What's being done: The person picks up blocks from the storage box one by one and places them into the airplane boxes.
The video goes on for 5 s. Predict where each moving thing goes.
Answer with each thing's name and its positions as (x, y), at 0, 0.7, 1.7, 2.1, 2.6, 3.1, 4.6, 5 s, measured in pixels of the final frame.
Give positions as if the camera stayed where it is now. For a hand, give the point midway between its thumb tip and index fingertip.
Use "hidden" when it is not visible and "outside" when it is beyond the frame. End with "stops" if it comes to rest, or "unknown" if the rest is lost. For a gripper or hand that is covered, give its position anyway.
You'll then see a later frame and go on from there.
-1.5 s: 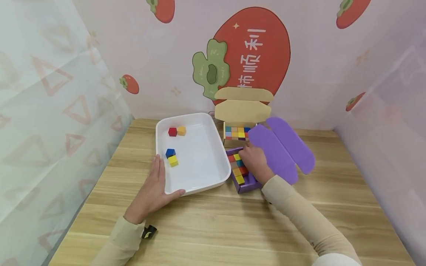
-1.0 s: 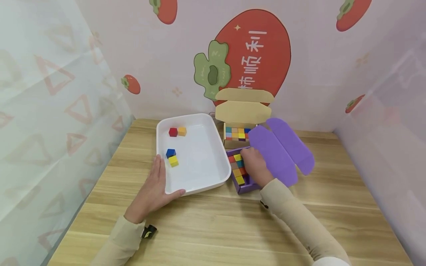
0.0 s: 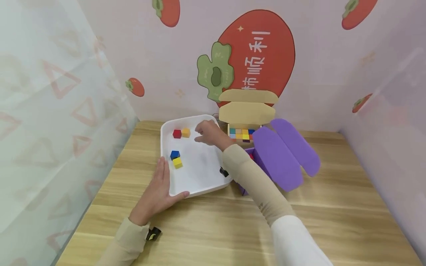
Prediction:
orange block: (186, 133) (185, 132) (187, 133) (194, 131) (225, 139) (248, 154) (252, 164) (252, 164)
right hand: (194, 136) (186, 133) (187, 134) (195, 131) (226, 141) (248, 156) (257, 171) (244, 163)

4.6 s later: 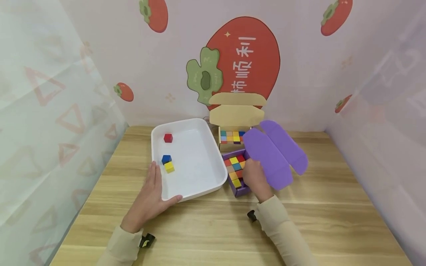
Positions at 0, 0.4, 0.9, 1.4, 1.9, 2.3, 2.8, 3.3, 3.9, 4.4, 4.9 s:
red block: (168, 137) (168, 137) (168, 137) (168, 137) (169, 138) (168, 138) (171, 134) (196, 137) (235, 149) (247, 165) (248, 169)
right hand: (248, 171) (235, 164) (200, 141) (174, 137) (168, 138) (169, 138) (171, 135) (197, 139) (237, 151) (249, 169) (250, 175)

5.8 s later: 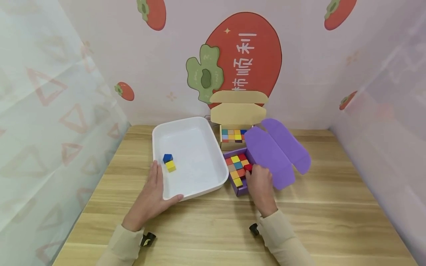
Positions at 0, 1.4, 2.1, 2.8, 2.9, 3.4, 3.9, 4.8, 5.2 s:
yellow block: (171, 166) (171, 166) (171, 166) (170, 166) (170, 166) (176, 160) (204, 159) (246, 177) (245, 180)
right hand: (249, 174) (243, 163) (187, 156) (168, 166) (168, 166) (176, 160) (204, 161) (248, 179) (247, 181)

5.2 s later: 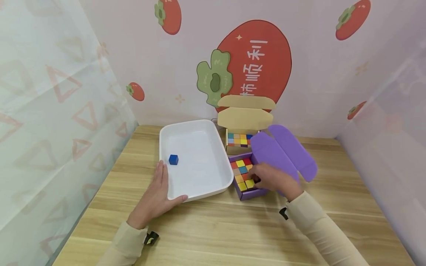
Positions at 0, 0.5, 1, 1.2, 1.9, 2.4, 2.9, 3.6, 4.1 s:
blue block: (173, 159) (173, 159) (173, 159) (173, 159) (173, 159) (175, 156) (201, 158) (248, 172) (258, 180)
right hand: (252, 185) (251, 185) (221, 161) (199, 157) (173, 162) (175, 158) (202, 161) (249, 174) (262, 182)

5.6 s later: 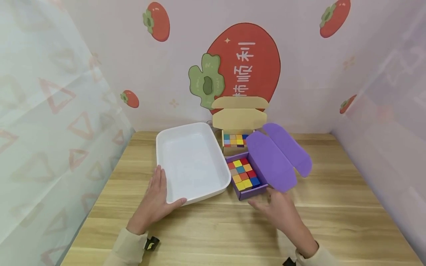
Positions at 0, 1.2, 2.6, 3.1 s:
orange block: (248, 168) (248, 168) (283, 160) (280, 153)
red block: (252, 174) (252, 174) (290, 164) (287, 154)
yellow block: (248, 184) (248, 184) (292, 175) (294, 162)
blue block: (255, 181) (255, 181) (297, 169) (295, 156)
purple cardboard box with open lid: (266, 164) (266, 162) (298, 152) (292, 143)
right hand: (255, 195) (257, 188) (296, 178) (298, 172)

